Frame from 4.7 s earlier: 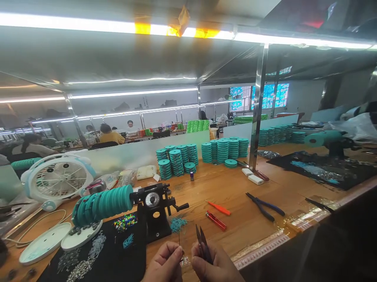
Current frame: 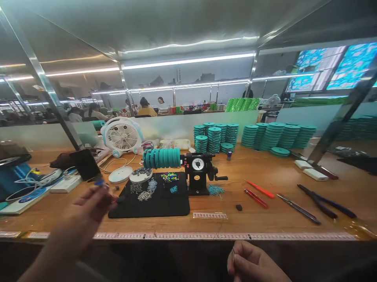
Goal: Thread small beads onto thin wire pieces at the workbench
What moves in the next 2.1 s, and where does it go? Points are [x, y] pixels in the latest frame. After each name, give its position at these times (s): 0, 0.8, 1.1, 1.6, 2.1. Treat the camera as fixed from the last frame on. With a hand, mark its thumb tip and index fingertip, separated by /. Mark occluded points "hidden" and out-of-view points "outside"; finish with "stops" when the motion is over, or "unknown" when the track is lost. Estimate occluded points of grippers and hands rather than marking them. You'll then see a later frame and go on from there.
small blue tool: [101, 186] [197, 277] outside outside [175, 277]
left hand: [110, 188]/[110, 191] outside outside outside [191, 276]/outside
right hand: [231, 256]/[235, 264] [205, 269]/outside [205, 280]/outside [207, 281]/outside outside

